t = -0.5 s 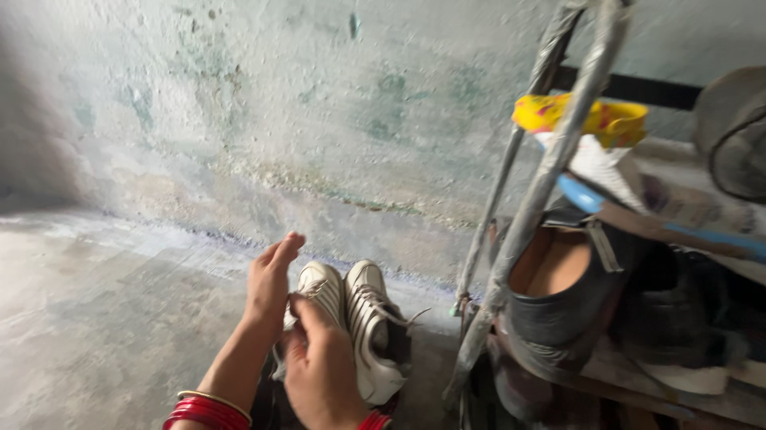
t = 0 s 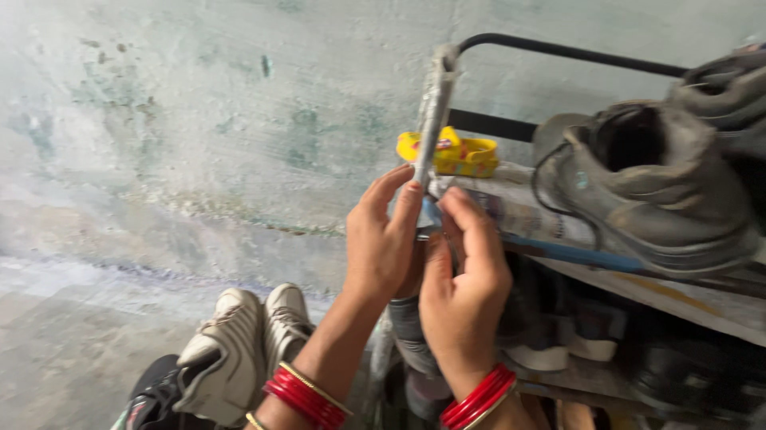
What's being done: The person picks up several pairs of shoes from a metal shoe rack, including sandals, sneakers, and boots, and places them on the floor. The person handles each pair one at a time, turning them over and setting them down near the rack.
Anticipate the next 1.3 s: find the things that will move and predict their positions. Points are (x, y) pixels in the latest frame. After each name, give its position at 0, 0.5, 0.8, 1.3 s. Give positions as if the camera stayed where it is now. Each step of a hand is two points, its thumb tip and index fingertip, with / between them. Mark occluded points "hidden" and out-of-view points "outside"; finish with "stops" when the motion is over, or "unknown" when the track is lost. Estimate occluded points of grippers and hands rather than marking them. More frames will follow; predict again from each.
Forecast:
dark grey ankle boot: (652, 185) (652, 185) (665, 183) (576, 161)
left hand: (411, 188)/(408, 172) (605, 203)/(549, 153) (642, 205)/(561, 151) (514, 146)/(509, 129)
right hand: (436, 235)/(448, 197) (640, 235)/(732, 197) (618, 238)/(755, 183) (538, 247)/(619, 190)

